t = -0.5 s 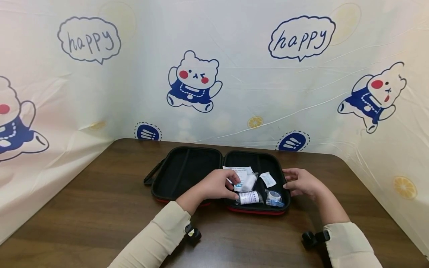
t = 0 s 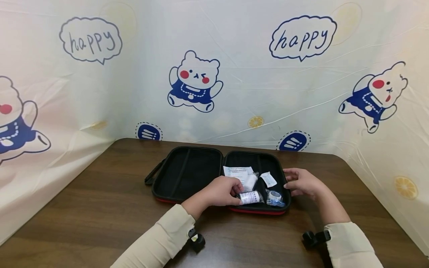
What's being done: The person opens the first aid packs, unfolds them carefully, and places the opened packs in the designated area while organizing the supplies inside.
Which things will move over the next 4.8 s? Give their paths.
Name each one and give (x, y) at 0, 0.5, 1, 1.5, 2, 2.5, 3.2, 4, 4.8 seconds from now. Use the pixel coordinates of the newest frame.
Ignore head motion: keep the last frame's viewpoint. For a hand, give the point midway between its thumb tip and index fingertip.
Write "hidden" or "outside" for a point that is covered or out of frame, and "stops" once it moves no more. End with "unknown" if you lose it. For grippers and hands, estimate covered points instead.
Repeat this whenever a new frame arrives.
wrapped bandage roll with printed label: (249, 197) (244, 189) (233, 179) (221, 169) (205, 159) (194, 154) (178, 158) (174, 161) (189, 161)
left hand: (235, 199) (231, 188) (221, 178) (208, 168) (191, 158) (181, 154) (166, 156) (163, 158) (175, 159)

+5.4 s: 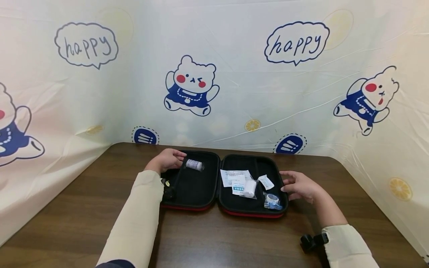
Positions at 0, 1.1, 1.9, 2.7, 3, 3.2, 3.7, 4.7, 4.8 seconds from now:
large flat white packet: (235, 177) (235, 177) (235, 177) (235, 177) (236, 176) (231, 169) (218, 169) (198, 166) (195, 166)
left hand: (177, 160) (189, 157) (213, 166) (218, 171) (217, 170) (214, 165) (202, 159) (186, 158) (183, 157)

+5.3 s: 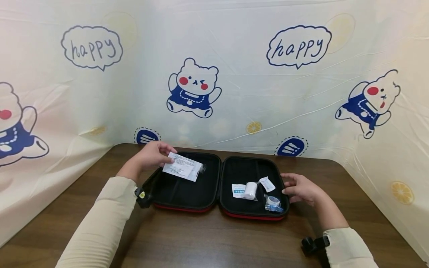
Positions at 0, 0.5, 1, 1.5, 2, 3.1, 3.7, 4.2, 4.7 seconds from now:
large flat white packet: (182, 167) (166, 164) (159, 171) (172, 176) (179, 179) (197, 182) stops
left hand: (168, 157) (151, 155) (146, 161) (158, 167) (165, 170) (175, 174) (176, 168) (192, 170) (209, 175)

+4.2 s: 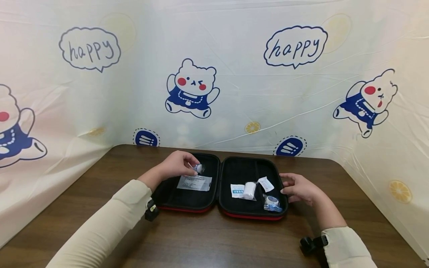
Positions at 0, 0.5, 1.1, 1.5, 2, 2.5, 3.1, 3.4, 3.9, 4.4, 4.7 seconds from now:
plain white gauze roll in clear wrap: (249, 191) (249, 191) (249, 191) (249, 191) (250, 190) (247, 191) (237, 184) (229, 185) (214, 187) (204, 187) (195, 185)
left hand: (191, 170) (208, 175) (229, 185) (242, 189) (244, 192) (239, 193) (227, 187) (218, 187) (204, 187) (194, 184) (185, 183)

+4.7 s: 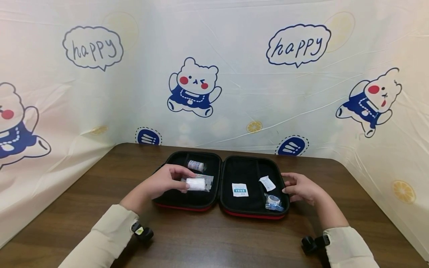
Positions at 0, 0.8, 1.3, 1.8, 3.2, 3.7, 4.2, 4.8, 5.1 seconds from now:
plain white gauze roll in clear wrap: (196, 184) (168, 182) (160, 185) (165, 188) (184, 191) (176, 191) (180, 193) (186, 195) (186, 195)
left hand: (186, 182) (157, 179) (150, 182) (155, 185) (170, 189) (165, 189) (164, 189) (168, 191) (168, 190)

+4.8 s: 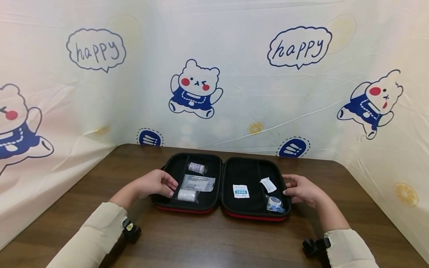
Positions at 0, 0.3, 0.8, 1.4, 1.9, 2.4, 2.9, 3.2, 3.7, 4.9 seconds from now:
small white sachet: (268, 185) (268, 185) (268, 185) (268, 185) (268, 185) (268, 185) (268, 185) (268, 185) (269, 186) (272, 169)
left hand: (169, 192) (169, 191) (164, 183) (147, 170) (152, 173) (155, 179) stops
right hand: (277, 186) (277, 185) (278, 187) (279, 182) (274, 179) (266, 178) (264, 171) (263, 174) (263, 178) (268, 164)

